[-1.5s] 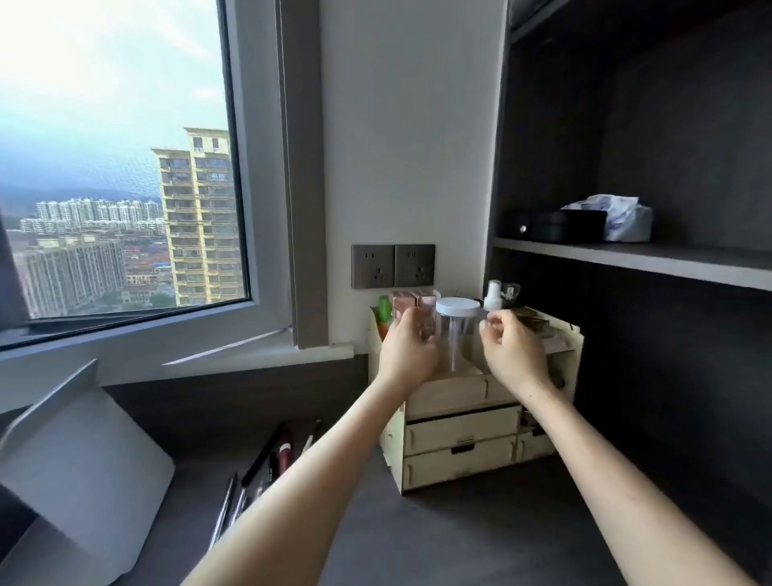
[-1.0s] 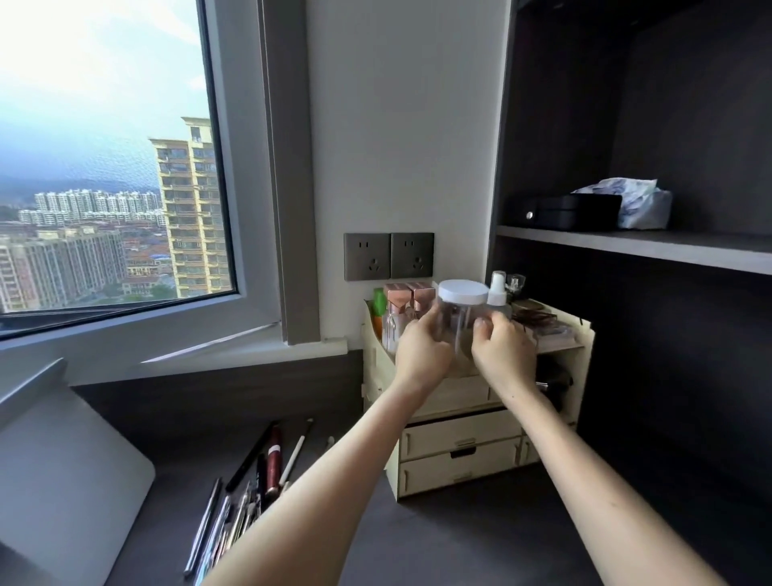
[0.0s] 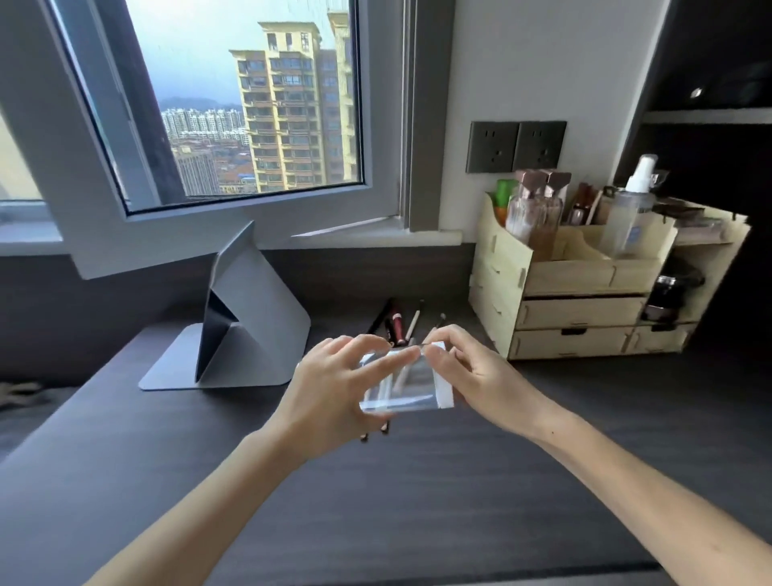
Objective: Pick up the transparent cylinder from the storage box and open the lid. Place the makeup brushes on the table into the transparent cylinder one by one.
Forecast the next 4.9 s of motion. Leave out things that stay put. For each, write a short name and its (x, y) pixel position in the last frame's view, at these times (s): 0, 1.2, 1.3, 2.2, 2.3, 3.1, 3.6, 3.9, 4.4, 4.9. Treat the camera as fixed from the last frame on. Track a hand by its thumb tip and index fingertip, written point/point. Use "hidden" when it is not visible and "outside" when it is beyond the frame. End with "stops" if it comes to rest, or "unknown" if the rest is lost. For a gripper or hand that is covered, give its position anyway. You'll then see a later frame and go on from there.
transparent plastic cylinder jar: (392, 381) (281, 356) (285, 356) (305, 354) (308, 358) (305, 358) (302, 354) (302, 355) (309, 369) (300, 361)
white round lid: (442, 375) (469, 395) (467, 397) (437, 390) stops
thick beige makeup pen: hidden (401, 369) (401, 369) (399, 281) (364, 304) (306, 372) (303, 370) (303, 370) hidden hidden
red makeup pen: (398, 327) (398, 327) (398, 327) (398, 327) (398, 327) (397, 328) (400, 306) (395, 274) (309, 385) (304, 376)
left hand: (397, 413)/(412, 346) (294, 357)/(263, 316) (300, 360)/(266, 316) (324, 377)/(288, 323) (324, 379)/(292, 326) (315, 376)/(287, 328) (314, 377)/(283, 326) (315, 375)/(282, 324) (322, 389)/(298, 338) (312, 384)/(281, 331)
right hand: (427, 343)/(420, 349) (463, 413)/(480, 400) (456, 399)/(469, 387) (397, 282)/(399, 269) (364, 304)/(360, 299) (394, 301)/(401, 304) (393, 299)/(405, 300) (395, 268)/(401, 265) (328, 359)/(318, 373) (383, 331)/(401, 329)

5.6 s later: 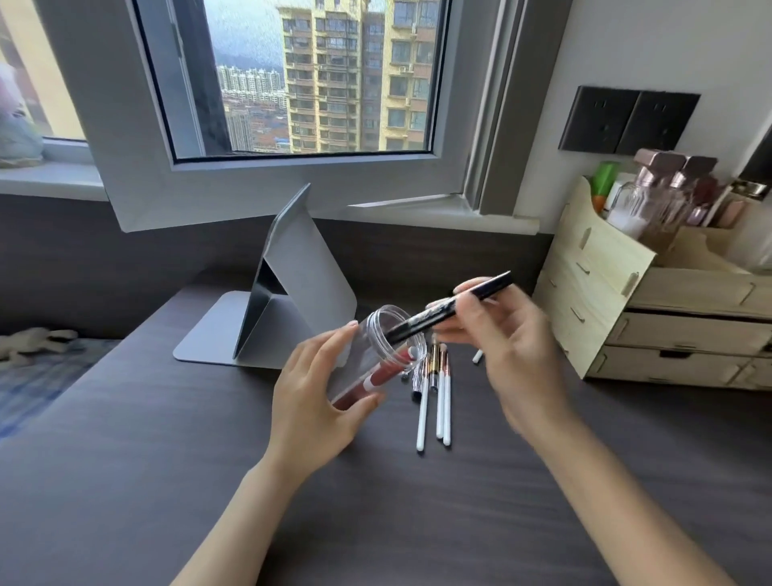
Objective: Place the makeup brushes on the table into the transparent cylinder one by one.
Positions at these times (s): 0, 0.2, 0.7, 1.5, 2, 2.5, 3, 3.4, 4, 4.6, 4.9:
transparent plastic cylinder jar: (370, 360) (371, 368) (370, 359) (363, 350) (364, 364) (338, 339) (342, 340) (344, 341) (358, 361) (350, 348) (351, 347)
red makeup pen: (368, 383) (372, 394) (374, 375) (368, 364) (358, 358) (348, 351) (352, 353) hidden hidden hidden hidden
black makeup pen with white lettering: (449, 308) (392, 378) (361, 386) (357, 377) (359, 388) (342, 357) (345, 360) (343, 364) hidden hidden hidden
slim black makeup pencil: (434, 308) (434, 308) (434, 308) (477, 254) (375, 364) hidden hidden hidden hidden hidden hidden
slim silver makeup pencil: (406, 357) (406, 357) (406, 357) (406, 357) (406, 357) (406, 357) (397, 349) (412, 262) (351, 376) (334, 376) (328, 375)
shiny silver makeup pen: (417, 378) (417, 378) (417, 378) (417, 378) (417, 378) (417, 378) (417, 378) (417, 378) (417, 378) (418, 364) (428, 336)
left hand: (384, 388)/(355, 322) (389, 395)/(361, 329) (382, 387)/(355, 322) (374, 384)/(347, 315) (383, 393)/(356, 326) (359, 370)/(310, 307) (362, 371)/(319, 309) (363, 374)/(321, 309) (377, 386)/(348, 323) (367, 376)/(327, 313) (365, 378)/(328, 312)
right hand: (454, 297)/(452, 298) (416, 350)/(405, 358) (462, 292)/(445, 295) (485, 248)/(489, 247) (404, 340)/(398, 340) (436, 332)/(435, 345) (396, 331)/(408, 332) (434, 257)/(429, 275) (398, 340)/(376, 350) (406, 329)/(425, 334) (428, 296)/(430, 327)

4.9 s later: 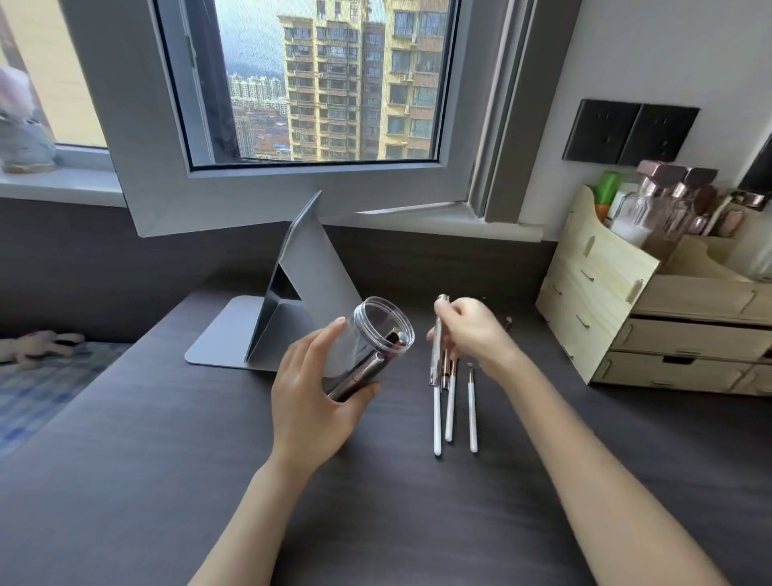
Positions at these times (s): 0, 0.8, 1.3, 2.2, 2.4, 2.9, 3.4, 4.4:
transparent plastic cylinder jar: (364, 350) (367, 361) (371, 359) (375, 363) stops
shiny silver makeup pen: (438, 341) (397, 356) (364, 383) hidden hidden hidden hidden hidden
gold makeup pen: (445, 367) (445, 367) (445, 367) (458, 292) (408, 320) (380, 368) (379, 368) hidden
white-handled makeup brush: (473, 408) (473, 408) (473, 408) (473, 408) (473, 408) (473, 408) (506, 415) (399, 382)
left hand: (377, 382)/(342, 317) (388, 388)/(355, 324) (385, 385)/(352, 325) (387, 391)/(362, 327) stops
right hand: (437, 301)/(439, 331) (419, 333)/(429, 331) (466, 324)/(468, 344) (489, 257)/(504, 256) (424, 299)/(444, 295) (444, 319)/(439, 333) (483, 373)/(490, 351) (403, 346)/(393, 352)

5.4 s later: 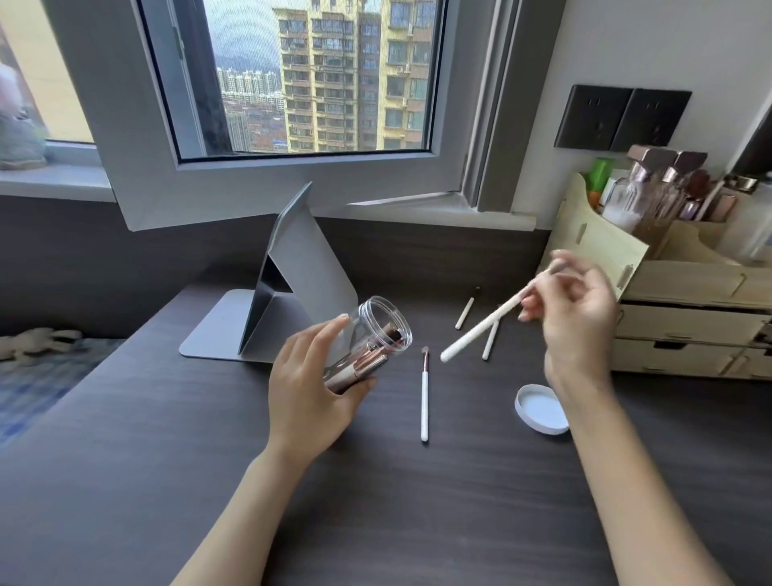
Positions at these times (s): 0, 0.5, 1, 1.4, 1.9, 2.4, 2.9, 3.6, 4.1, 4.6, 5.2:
transparent plastic cylinder jar: (361, 347) (364, 353) (342, 344) (369, 363) (386, 377) (390, 367) (387, 368) (385, 372) (386, 368) (386, 371) (387, 376)
red makeup pen: hidden hidden (358, 361) (387, 375) (402, 386) (405, 377) (402, 379) stops
black makeup pen with white lettering: hidden hidden (349, 357) (373, 376) (385, 388) (388, 377) (385, 381) (385, 385) (385, 381) (385, 385) (384, 388)
white-handled makeup brush: (499, 313) (370, 364) hidden hidden hidden hidden hidden hidden hidden hidden hidden
white-handled makeup brush: (425, 395) (425, 395) (425, 395) (465, 311) (399, 307) hidden hidden hidden hidden hidden hidden
white-handled makeup brush: (491, 338) (491, 338) (491, 338) (491, 338) (491, 338) (494, 335) (489, 257) (394, 328) hidden hidden hidden
white-handled makeup brush: (467, 309) (467, 309) (467, 309) (467, 309) (467, 309) (467, 309) (467, 309) (469, 305) (470, 303) (485, 246) (394, 337)
left hand: (375, 376)/(346, 315) (385, 381)/(352, 317) (372, 368)/(325, 308) (394, 384)/(354, 322) (393, 372)/(368, 317) (389, 329)/(390, 299) (386, 318)/(389, 292) (379, 322)/(388, 293) (387, 323)/(389, 297) (382, 324)/(387, 297) (388, 324)/(385, 292)
right hand: (539, 276)/(547, 256) (395, 327)/(389, 321) (412, 356)/(430, 341) (474, 276)/(476, 239) (392, 286)/(385, 257) (488, 310)/(502, 308) (491, 244)/(491, 228) (400, 302)/(390, 297) (448, 310)/(457, 310) (474, 272)/(469, 255) (398, 291)/(386, 287)

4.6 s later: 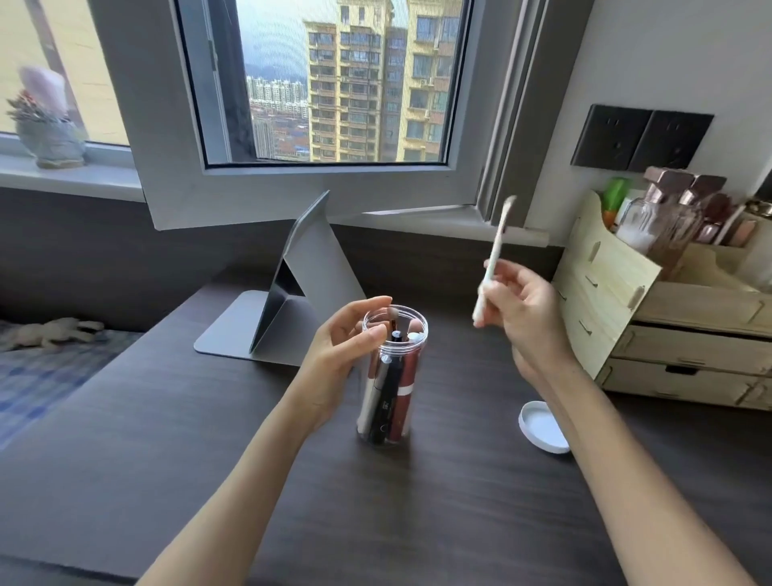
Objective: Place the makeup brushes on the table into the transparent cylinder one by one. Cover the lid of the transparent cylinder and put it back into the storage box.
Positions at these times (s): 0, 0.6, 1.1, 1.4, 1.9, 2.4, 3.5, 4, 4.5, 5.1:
transparent plastic cylinder jar: (390, 377) (390, 383) (390, 382) (390, 382) (389, 390) (387, 390) (402, 374) (706, 241) outside (735, 242)
white round lid: (545, 426) (544, 429) (544, 430) (510, 370) (403, 322) (389, 335) (419, 307) outside outside outside
red makeup pen: (404, 389) (405, 392) (405, 391) (405, 391) (405, 394) (403, 395) (421, 380) (725, 256) outside (743, 242)
white-handled makeup brush: (493, 260) (397, 340) hidden hidden hidden hidden hidden hidden hidden hidden
left hand: (388, 331)/(395, 305) (394, 331)/(393, 300) (387, 332)/(392, 300) (388, 333)/(393, 300) (399, 373)/(381, 316) (400, 370)/(374, 322) (421, 350)/(382, 298) (670, 241)/(652, 161) (724, 244)/(769, 176) (692, 244)/(720, 199)
right hand: (482, 285)/(478, 267) (406, 300)/(394, 295) (514, 436)/(525, 385) (485, 358)/(486, 323) (401, 330)/(424, 319) (376, 337)/(404, 281) (427, 315)/(441, 262) (649, 268)/(770, 175) (723, 243)/outside (691, 250)/(770, 235)

